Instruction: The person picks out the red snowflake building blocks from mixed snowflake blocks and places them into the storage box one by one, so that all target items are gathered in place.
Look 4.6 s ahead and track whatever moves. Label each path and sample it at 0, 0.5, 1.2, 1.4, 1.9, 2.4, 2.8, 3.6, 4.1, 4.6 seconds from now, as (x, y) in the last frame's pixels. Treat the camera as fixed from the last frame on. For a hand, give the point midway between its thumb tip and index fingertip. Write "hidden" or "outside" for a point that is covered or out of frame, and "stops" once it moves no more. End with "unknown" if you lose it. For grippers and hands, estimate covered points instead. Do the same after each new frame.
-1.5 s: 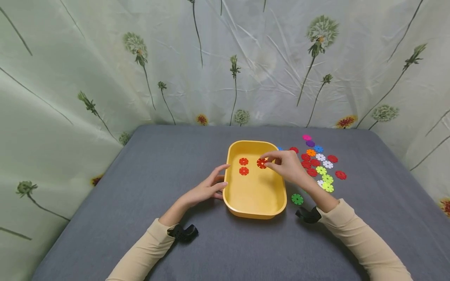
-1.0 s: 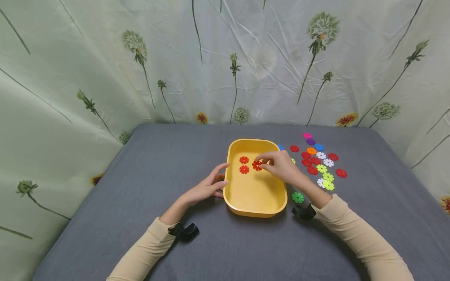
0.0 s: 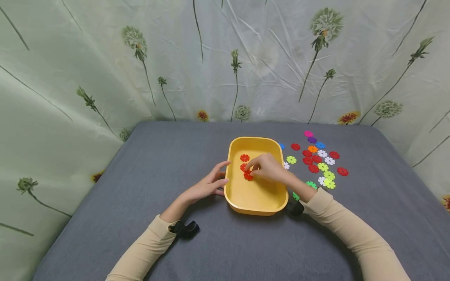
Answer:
right hand: (247, 173) (244, 176) (244, 182) (244, 181) (247, 172) (258, 159) (265, 157) (286, 156) (302, 153) (310, 157)

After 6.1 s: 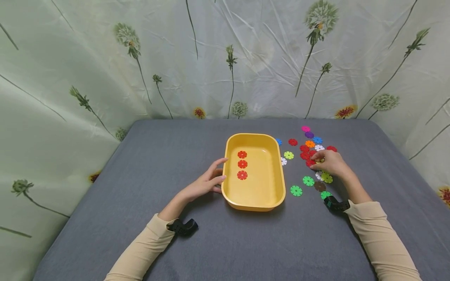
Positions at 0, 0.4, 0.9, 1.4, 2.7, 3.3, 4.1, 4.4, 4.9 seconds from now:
red snowflake block: (311, 163) (311, 162) (310, 160) (310, 157) (301, 152) (293, 153) (280, 155) (274, 156) (264, 162)
right hand: (311, 165) (311, 165) (309, 163) (309, 157) (301, 153) (291, 154) (279, 156) (273, 157) (264, 162)

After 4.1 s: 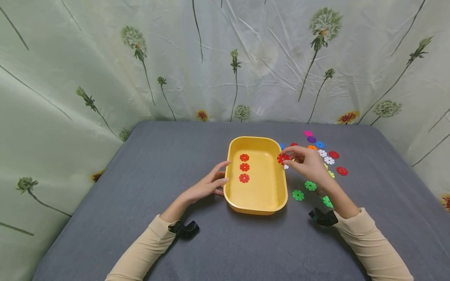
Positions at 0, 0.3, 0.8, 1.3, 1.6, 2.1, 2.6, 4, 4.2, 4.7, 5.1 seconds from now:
red snowflake block: (283, 158) (277, 160) (267, 165) (259, 171) (256, 174) (253, 181) (250, 187) (245, 191) stops
right hand: (282, 159) (276, 161) (266, 165) (257, 171) (254, 173) (251, 180) (246, 185) (241, 190) (242, 187) (249, 176) (259, 166)

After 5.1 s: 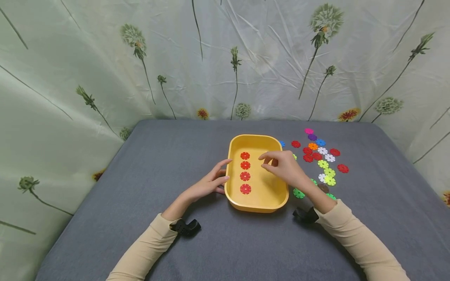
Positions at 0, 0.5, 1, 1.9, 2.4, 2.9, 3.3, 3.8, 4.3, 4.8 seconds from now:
right hand: (260, 164) (275, 155) (287, 151) (303, 149) (306, 154) (308, 156) (309, 158) (308, 159) (307, 158) (307, 154)

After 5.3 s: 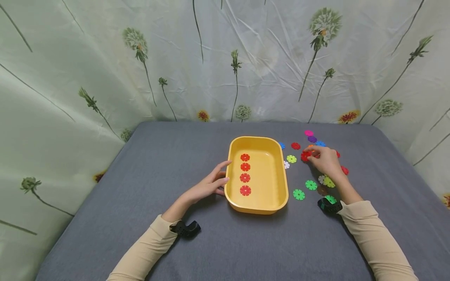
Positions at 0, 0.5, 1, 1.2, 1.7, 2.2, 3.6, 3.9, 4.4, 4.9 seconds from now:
red snowflake block: (306, 156) (306, 154) (304, 152) (303, 151) (298, 150) (292, 152) (266, 168) (263, 172) (255, 181) (251, 190)
right hand: (307, 154) (308, 153) (305, 151) (304, 150) (299, 150) (292, 151) (267, 167) (262, 171) (254, 181) (249, 189)

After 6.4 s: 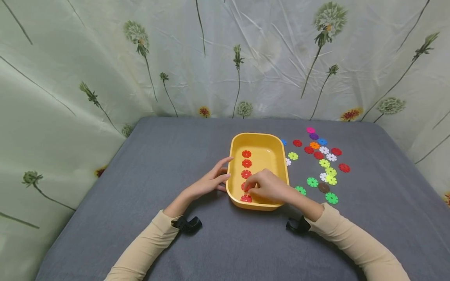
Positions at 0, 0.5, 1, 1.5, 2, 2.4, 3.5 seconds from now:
right hand: (244, 194) (251, 182) (261, 167) (271, 155) (283, 142) (294, 137) (301, 139)

